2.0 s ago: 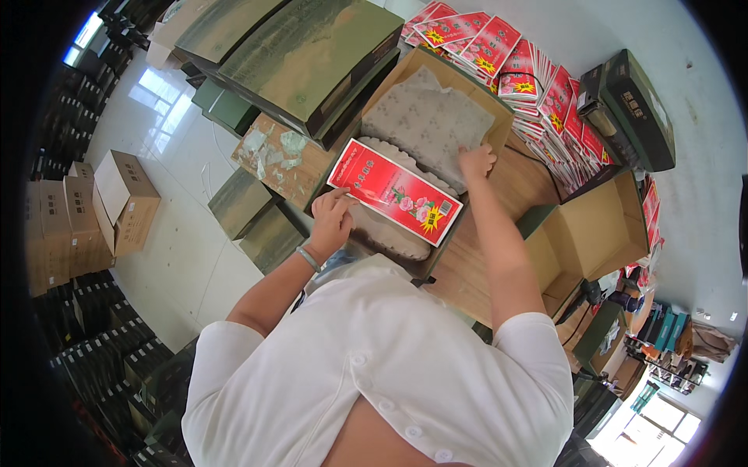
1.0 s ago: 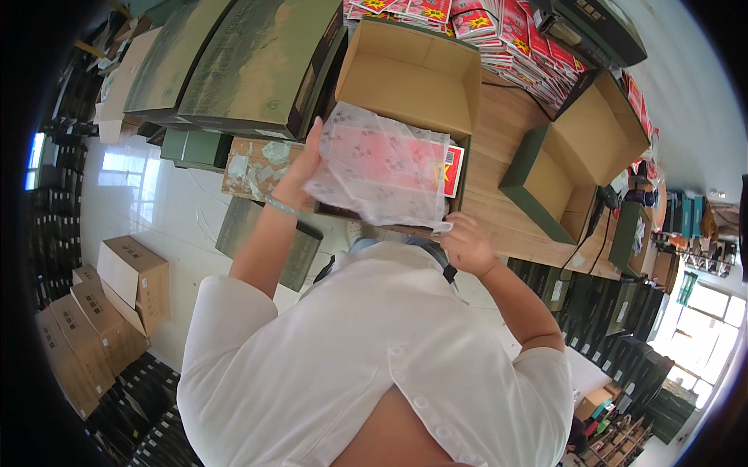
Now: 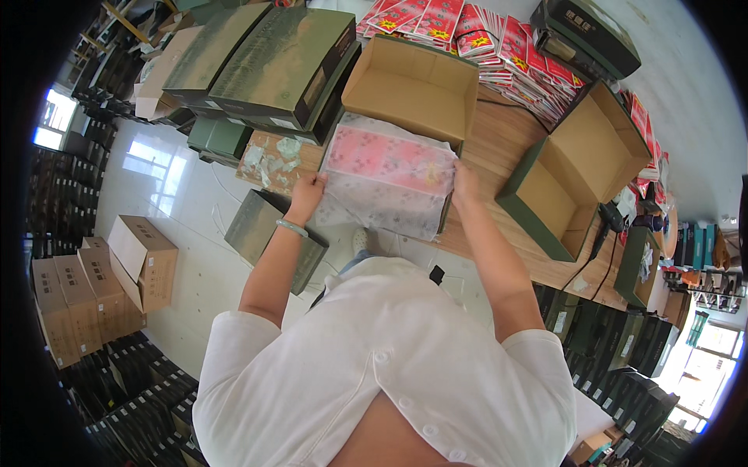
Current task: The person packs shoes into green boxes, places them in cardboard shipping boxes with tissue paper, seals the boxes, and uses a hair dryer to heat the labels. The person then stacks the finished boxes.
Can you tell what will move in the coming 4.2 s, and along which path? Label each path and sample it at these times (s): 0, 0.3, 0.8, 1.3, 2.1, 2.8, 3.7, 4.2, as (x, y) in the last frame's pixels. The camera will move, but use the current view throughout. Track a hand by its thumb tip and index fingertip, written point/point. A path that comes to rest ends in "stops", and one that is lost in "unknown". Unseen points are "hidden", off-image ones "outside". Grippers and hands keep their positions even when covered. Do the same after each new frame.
green shoebox: (394, 148) (394, 148) (394, 148) (394, 148) (394, 148) (400, 135) (410, 143) (391, 134)
left hand: (325, 175)/(322, 186) (326, 177)/(320, 185) (325, 182)/(318, 188) (337, 208)/(348, 194) (353, 225)/(350, 211) (325, 183)/(320, 173) (342, 145)/(342, 152) (327, 145)/(331, 157)
right hand: (457, 160)/(448, 164) (438, 147)/(446, 147) (448, 148)/(451, 142) (406, 228)/(407, 220) (381, 231)/(397, 233) (467, 133)/(472, 138) (461, 183)/(472, 182) (444, 177)/(458, 164)

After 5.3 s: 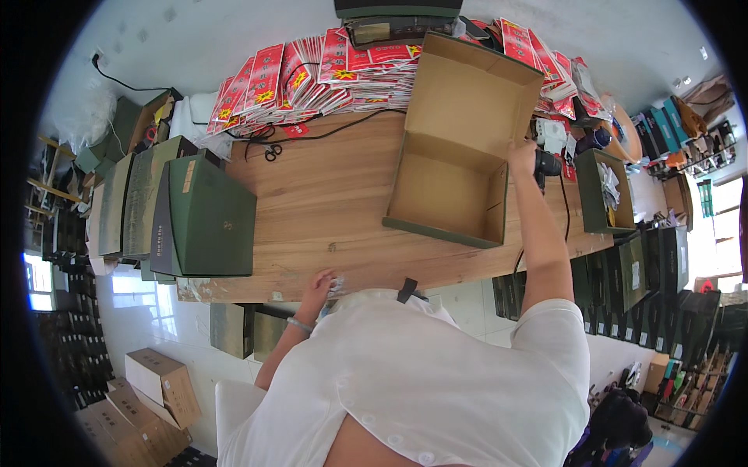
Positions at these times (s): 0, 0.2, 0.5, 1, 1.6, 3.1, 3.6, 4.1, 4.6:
green shoebox: (458, 146) (453, 147) (444, 152) (429, 196) (418, 178) (449, 181) stops
black hair dryer: (547, 166) (547, 166) (547, 166) (547, 166) (547, 166) (576, 160) (549, 166) (547, 173) (556, 187)
left hand: (328, 277)/(332, 272) (378, 262)/(380, 256) (366, 274)/(367, 266) (334, 212)/(334, 211) (338, 195)/(334, 201) (440, 239)/(442, 179) (447, 243)/(442, 177) (448, 244)/(439, 175) (448, 244)/(436, 175)
right hand: (509, 139)/(529, 142) (510, 131)/(520, 140) (507, 149)/(507, 153) (503, 233)/(496, 233) (463, 256)/(459, 225) (583, 201)/(576, 201) (560, 217)/(560, 193) (555, 221)/(558, 193) (562, 233)/(564, 208)

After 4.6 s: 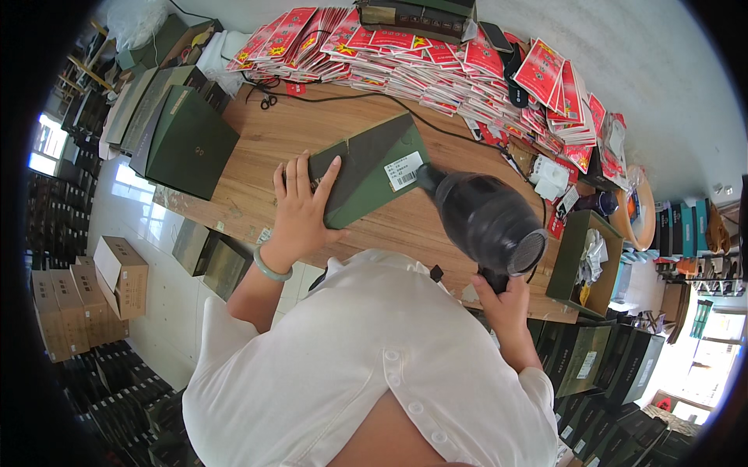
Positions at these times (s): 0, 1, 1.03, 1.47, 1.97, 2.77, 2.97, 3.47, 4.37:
black hair dryer: (486, 221) (492, 206) (491, 204) (485, 191) (477, 187) (499, 188) (497, 189) (496, 196) (475, 194)
left hand: (343, 233)/(338, 158) (358, 225)/(328, 156) stops
right hand: (473, 276)/(494, 250) (478, 263)/(500, 237) (478, 261)/(500, 235) (469, 253)/(494, 225) (461, 254)/(484, 227) (480, 250)/(501, 226) (481, 248)/(503, 224) (481, 259)/(501, 237) (462, 261)/(483, 235)

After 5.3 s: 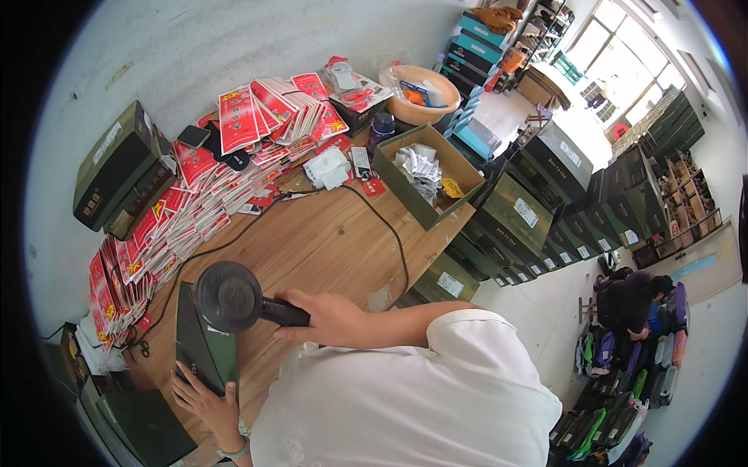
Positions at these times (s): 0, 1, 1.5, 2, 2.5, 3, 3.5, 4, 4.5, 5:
green shoebox: (206, 343) (207, 342) (203, 342) (203, 341) (203, 340) (207, 338) (207, 342) (224, 324) (227, 318) (239, 335)
black hair dryer: (235, 299) (248, 288) (235, 291) (249, 279) (274, 283) (255, 266) (309, 218) (315, 227) stops
right hand: (280, 336)/(281, 303) (295, 333)/(298, 303) (284, 327)/(288, 296) (290, 330)/(287, 296) (307, 333)/(307, 300) (294, 308)/(298, 282) (318, 237)/(324, 245) (311, 261)/(324, 261) (314, 271)/(314, 255) (280, 290)/(263, 277)

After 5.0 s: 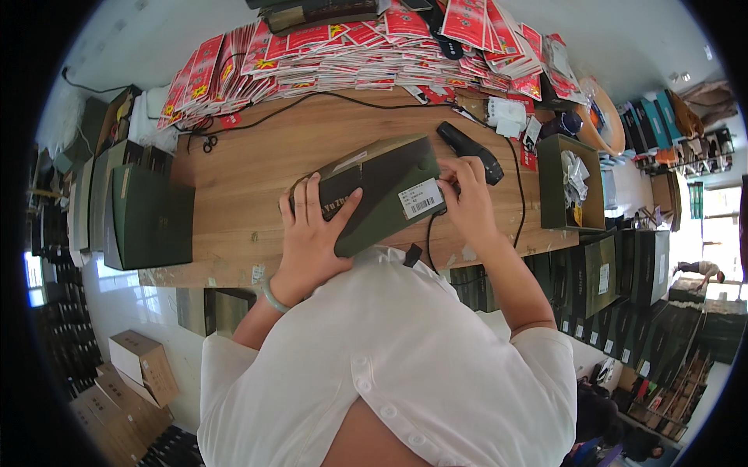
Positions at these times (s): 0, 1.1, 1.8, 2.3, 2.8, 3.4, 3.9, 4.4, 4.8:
green shoebox: (372, 195) (372, 198) (372, 198) (372, 197) (370, 197) (371, 192) (351, 136) stops
white barcode label: (421, 198) (422, 202) (420, 200) (421, 200) (421, 206) (438, 217) (418, 188) (297, 217) (246, 218)
left hand: (346, 254)/(360, 192) (349, 257)/(363, 195) (351, 257)/(363, 195) (353, 255)/(363, 195) (352, 257)/(362, 196) (351, 246)/(360, 187) (360, 150)/(340, 96) (145, 210)/(111, 190) (161, 235)/(134, 186)
right hand: (443, 184)/(443, 163) (441, 187)/(441, 176) (440, 190)/(442, 182) (438, 192)/(439, 187) (446, 205)/(446, 200) (456, 203)/(456, 204) (429, 194)/(444, 170) (321, 221)/(332, 196) (272, 224)/(279, 192)

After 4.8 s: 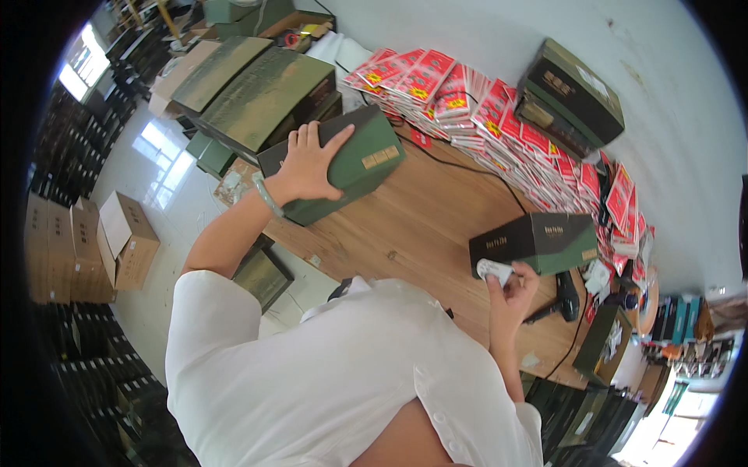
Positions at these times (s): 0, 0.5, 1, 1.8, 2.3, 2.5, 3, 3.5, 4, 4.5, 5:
green shoebox: (333, 167) (408, 251) (410, 253) (410, 249) (411, 252) (410, 250) (407, 252) (394, 245) (549, 105) (591, 82) (585, 85)
white barcode label: (494, 271) (467, 277) stops
left hand: (336, 193)/(350, 126) (408, 297)/(455, 244) (411, 300)/(458, 285) (412, 297)/(445, 276) (414, 294)/(435, 286) (415, 296)/(435, 286) (395, 266)/(399, 252) (343, 248)/(358, 257) (460, 72)/(478, 81) (550, 74)/(544, 69) (494, 167)/(479, 171)
right hand: (488, 280)/(514, 265) (465, 282)/(489, 269) (464, 284)/(483, 271) (480, 271)/(508, 245) (447, 302)/(481, 259) (462, 266)/(502, 222) (467, 229)/(488, 201) (481, 238)/(444, 237) (605, 208)/(602, 190) (626, 127)/(631, 127) (598, 216)/(589, 217)

